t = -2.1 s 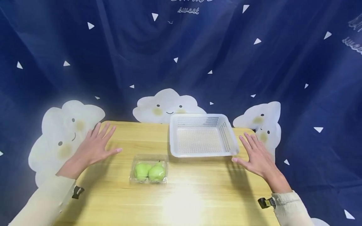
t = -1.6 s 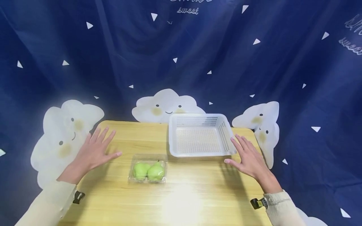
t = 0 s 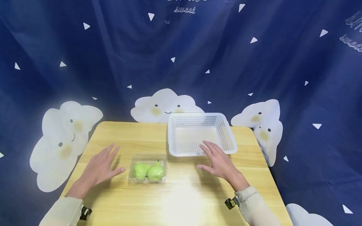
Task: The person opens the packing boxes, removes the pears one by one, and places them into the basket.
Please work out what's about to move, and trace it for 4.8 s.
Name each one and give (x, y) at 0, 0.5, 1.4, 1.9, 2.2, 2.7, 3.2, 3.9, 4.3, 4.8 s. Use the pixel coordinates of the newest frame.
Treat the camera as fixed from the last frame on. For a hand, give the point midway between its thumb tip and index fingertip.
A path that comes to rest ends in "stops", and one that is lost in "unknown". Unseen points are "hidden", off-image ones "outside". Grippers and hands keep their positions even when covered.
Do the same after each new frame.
left hand: (119, 158) (120, 161) (121, 170) (123, 173) (124, 177) (127, 179) (126, 178) (127, 179) (129, 178) (132, 177)
right hand: (199, 156) (193, 157) (181, 162) (175, 164) (170, 166) (163, 169) (156, 173) (154, 174) (154, 173) (154, 171)

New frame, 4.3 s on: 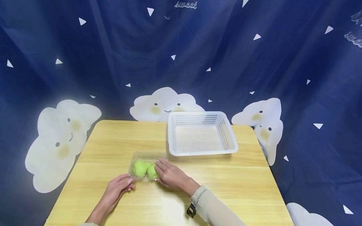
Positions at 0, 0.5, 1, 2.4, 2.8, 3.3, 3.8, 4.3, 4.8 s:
right hand: (154, 174) (154, 173) (154, 173) (154, 170) (157, 157) (154, 151) (154, 144) (157, 143) (158, 144)

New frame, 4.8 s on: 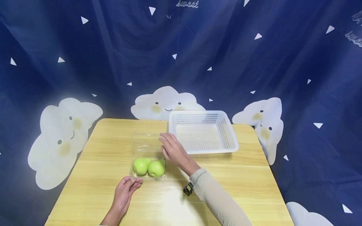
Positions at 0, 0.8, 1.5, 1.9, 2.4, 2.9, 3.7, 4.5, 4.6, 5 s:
green pear: (157, 168) (157, 168) (157, 168) (155, 168) (154, 168) (155, 168) (154, 166) (154, 162) (153, 160) (158, 155)
right hand: (159, 143) (154, 155) (151, 163) (150, 167) (150, 169) (150, 168) (150, 166) (150, 160) (151, 159) (155, 154)

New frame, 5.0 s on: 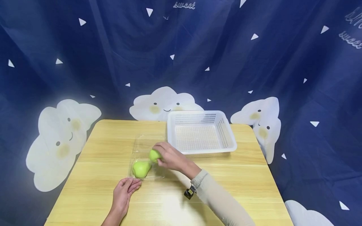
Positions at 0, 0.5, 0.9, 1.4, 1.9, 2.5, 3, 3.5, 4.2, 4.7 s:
green pear: (156, 155) (163, 150) (169, 147) (175, 145) (178, 142) (182, 140) (183, 140) (185, 142) stops
right hand: (154, 155) (161, 150) (167, 146) (173, 143) (177, 141) (180, 139) stops

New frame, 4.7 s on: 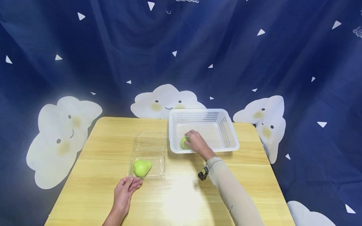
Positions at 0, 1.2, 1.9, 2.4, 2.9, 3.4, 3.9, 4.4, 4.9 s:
green pear: (142, 168) (142, 168) (142, 168) (141, 168) (141, 168) (141, 168) (144, 167) (144, 165) (147, 161)
right hand: (184, 139) (158, 145) (144, 161) (139, 167) (138, 169) (138, 169) (140, 168) (141, 166) (145, 162)

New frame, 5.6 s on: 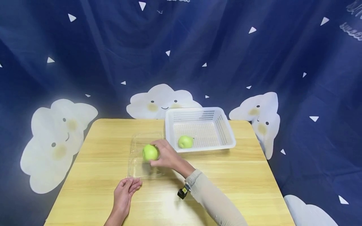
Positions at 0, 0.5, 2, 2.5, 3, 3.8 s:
green pear: (150, 153) (159, 148) (187, 138) (193, 137) (197, 138) (199, 142)
right hand: (148, 155) (157, 149) (186, 138) (191, 137) (196, 137) (198, 140)

